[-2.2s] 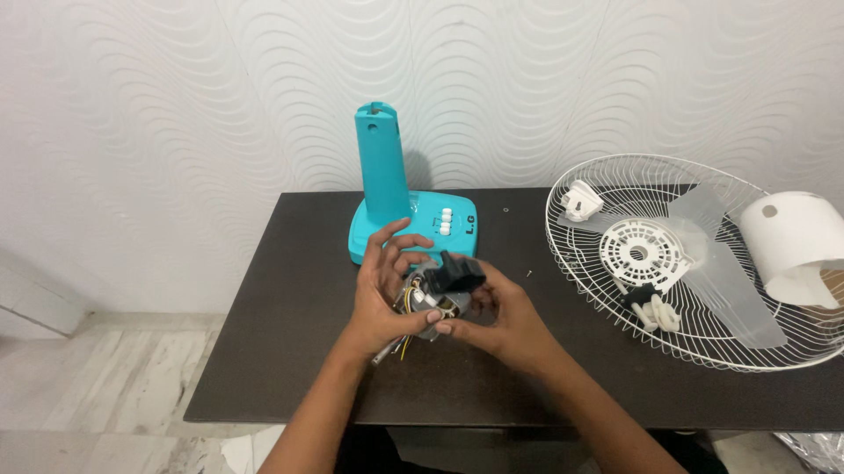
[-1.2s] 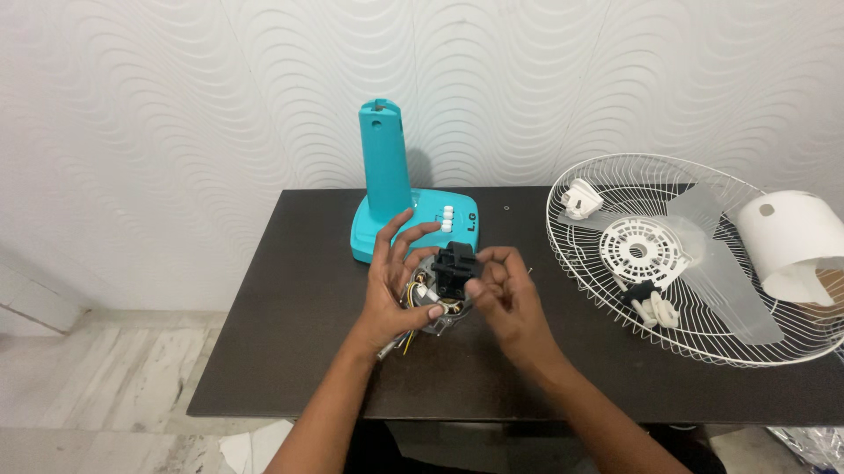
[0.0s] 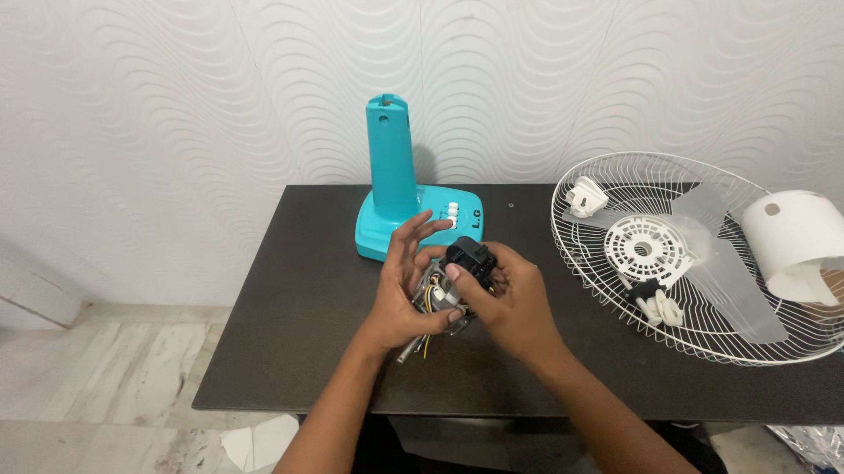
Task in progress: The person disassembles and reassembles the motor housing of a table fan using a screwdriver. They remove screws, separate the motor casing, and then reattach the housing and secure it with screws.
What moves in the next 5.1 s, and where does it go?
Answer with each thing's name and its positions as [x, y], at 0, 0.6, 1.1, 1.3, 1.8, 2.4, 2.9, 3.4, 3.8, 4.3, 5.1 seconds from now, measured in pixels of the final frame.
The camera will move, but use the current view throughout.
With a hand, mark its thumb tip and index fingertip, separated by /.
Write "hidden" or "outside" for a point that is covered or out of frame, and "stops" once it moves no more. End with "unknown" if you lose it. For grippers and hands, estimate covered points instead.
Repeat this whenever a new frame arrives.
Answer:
fan motor with black gear housing: [455, 283] [423, 271] [443, 291] [446, 292] [446, 295] [445, 303] [388, 289] [427, 285] [410, 277] [387, 272] [392, 271]
left hand: [458, 318]/[431, 211] [427, 286]/[388, 206] [454, 297]/[439, 218] [451, 277]/[455, 250] [441, 263]/[463, 239] [464, 337]/[456, 262] [402, 314]/[393, 246] [435, 312]/[447, 268] [431, 301]/[427, 260] [415, 281]/[368, 244] [426, 285]/[373, 254]
right hand: [455, 274]/[458, 263] [428, 343]/[447, 266] [439, 326]/[439, 277] [438, 326]/[442, 279] [434, 327]/[440, 284] [440, 315]/[445, 275] [462, 298]/[444, 281] [465, 280]/[460, 269] [474, 278]/[468, 264] [455, 288]/[449, 277] [406, 299]/[413, 252]

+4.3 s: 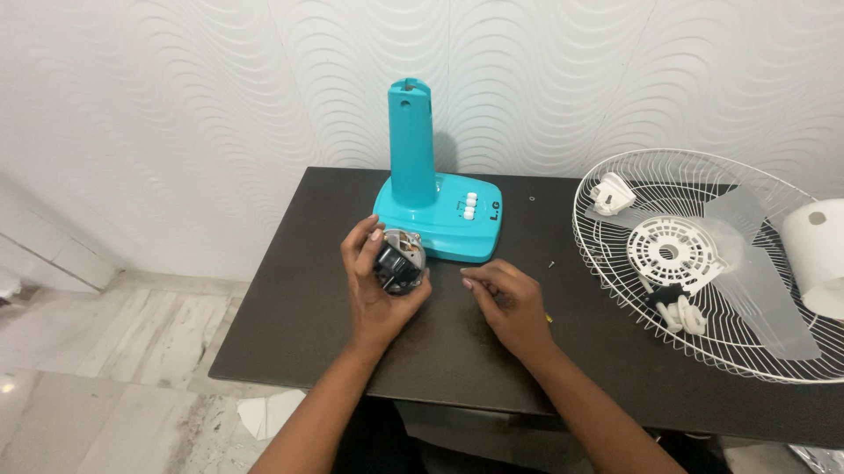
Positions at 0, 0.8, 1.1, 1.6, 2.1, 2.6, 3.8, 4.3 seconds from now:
left hand: [427, 273]/[381, 234] [438, 277]/[386, 243] [438, 277]/[376, 235] [447, 289]/[403, 247] [447, 290]/[407, 250] [447, 292]/[409, 250] [443, 291]/[424, 257] [443, 294]/[430, 262]
right hand: [467, 282]/[462, 271] [417, 291]/[427, 244] [416, 288]/[414, 254] [416, 285]/[410, 249] [416, 288]/[418, 255] [420, 290]/[420, 254] [459, 282]/[463, 273] [467, 268]/[467, 261]

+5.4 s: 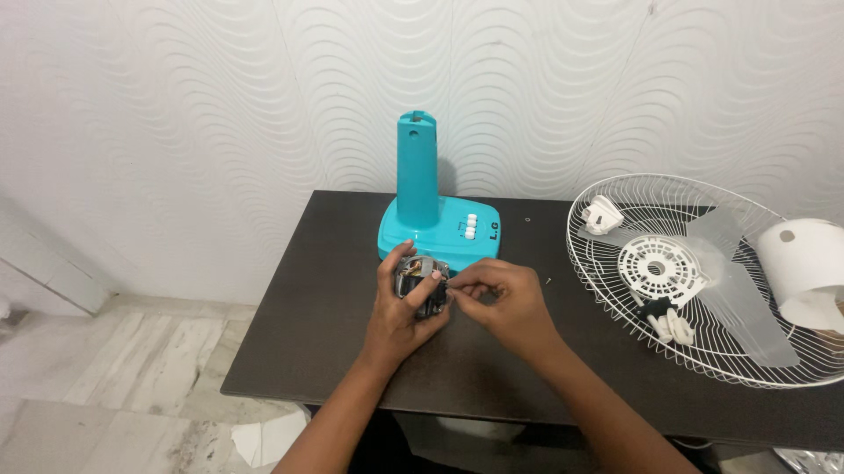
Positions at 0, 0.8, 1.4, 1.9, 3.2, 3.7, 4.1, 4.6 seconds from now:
fan motor with black gear housing: [422, 286] [417, 284] [415, 285] [414, 284] [431, 288] [430, 288] [429, 287] [447, 291]
yellow screwdriver: [541, 326] [541, 326] [541, 326] [541, 326] [518, 296] [503, 303] [499, 307] [521, 311]
left hand: [450, 305]/[439, 274] [452, 306]/[428, 269] [451, 302]/[425, 267] [453, 303]/[424, 270] [456, 314]/[452, 280] [456, 316]/[452, 282] [454, 323]/[455, 282] [457, 319]/[485, 296]
right hand: [454, 296]/[450, 283] [442, 291]/[441, 280] [441, 295]/[442, 278] [439, 295]/[438, 275] [522, 307]/[513, 284] [499, 313]/[499, 292] [493, 322]/[504, 297] [518, 318]/[528, 300]

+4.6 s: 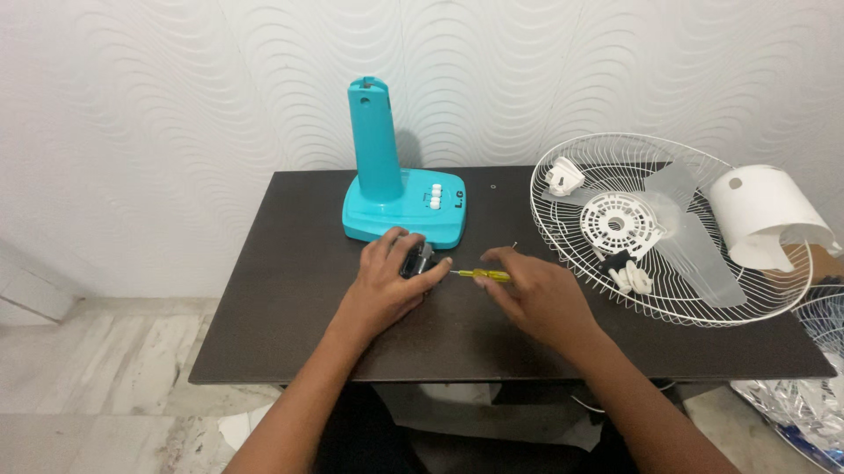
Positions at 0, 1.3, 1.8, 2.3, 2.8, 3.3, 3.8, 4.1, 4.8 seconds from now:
left hand: [426, 290]/[449, 264] [426, 276]/[460, 261] stops
right hand: [482, 282]/[491, 265] [490, 292]/[491, 265] [490, 291]/[498, 270] [487, 292]/[498, 282] [491, 297]/[496, 287] [491, 289]/[496, 282] [488, 294]/[491, 278] [489, 289]/[494, 287] [481, 292]/[482, 279]

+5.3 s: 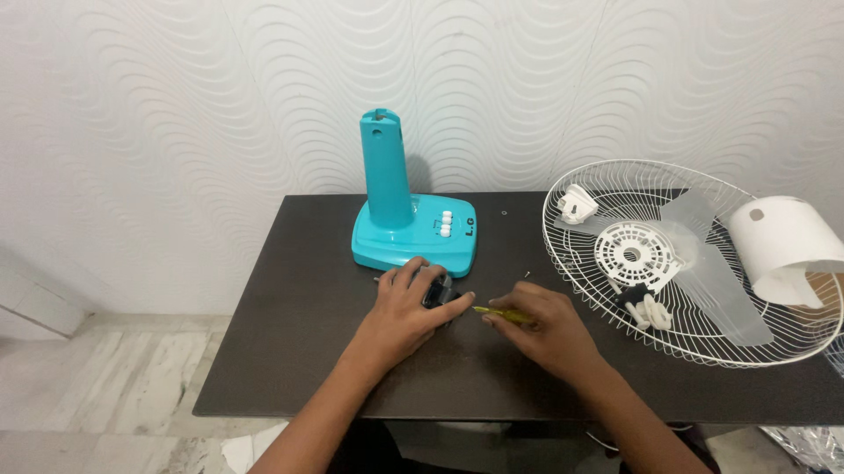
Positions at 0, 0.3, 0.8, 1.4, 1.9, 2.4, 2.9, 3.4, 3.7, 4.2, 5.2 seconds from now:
fan motor with black gear housing: [429, 292] [412, 305] [409, 306] [426, 308] [437, 309] [438, 308] [439, 310] [439, 312] [440, 313] [439, 314] [427, 300]
yellow screwdriver: [505, 315] [513, 312] [483, 327] [503, 335] [510, 335] [507, 332] [494, 338] [479, 336] [476, 338] [497, 354] [513, 340]
left hand: [443, 313]/[471, 297] [442, 324]/[419, 288] [442, 325]/[412, 291] [422, 343]/[471, 304] [414, 351]/[474, 292] [413, 346]/[468, 295] [413, 354]/[470, 294] [412, 352]/[470, 299] [413, 354]/[469, 300] [413, 358]/[467, 300] [415, 339]/[458, 272]
right hand: [486, 321]/[491, 309] [496, 320]/[496, 300] [472, 331]/[467, 309] [487, 342]/[489, 319] [485, 334]/[487, 319] [477, 323]/[482, 334] [489, 333]/[484, 315] [485, 330]/[481, 319] [483, 329]/[480, 322] [484, 335]/[485, 327] [534, 290]/[523, 279]

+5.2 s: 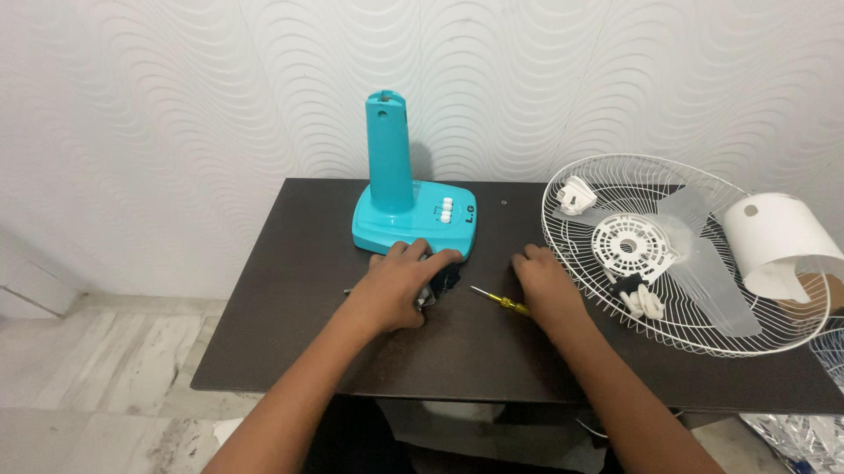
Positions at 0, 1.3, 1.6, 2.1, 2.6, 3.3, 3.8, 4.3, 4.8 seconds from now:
fan motor with black gear housing: [426, 283] [369, 280] [373, 281] [383, 288] [389, 288] [395, 291] [396, 290] [395, 289] [414, 288]
small silver screw: hidden [457, 282] [427, 286] [408, 295] [409, 300] [417, 300] [417, 301] hidden hidden
left hand: [413, 321]/[458, 256] [405, 295]/[357, 244] [411, 296]/[359, 244] [421, 302]/[377, 251] [423, 306]/[383, 252] [424, 309]/[388, 254] [425, 309]/[388, 253] [421, 308]/[388, 254] [419, 315]/[413, 254]
right hand: [531, 278]/[520, 267] [463, 283]/[444, 277] [432, 292]/[419, 281] [413, 302]/[411, 291] [412, 306]/[418, 297] [421, 311]/[423, 300] [419, 312]/[423, 299] [422, 315]/[424, 294] [515, 317]/[522, 306]

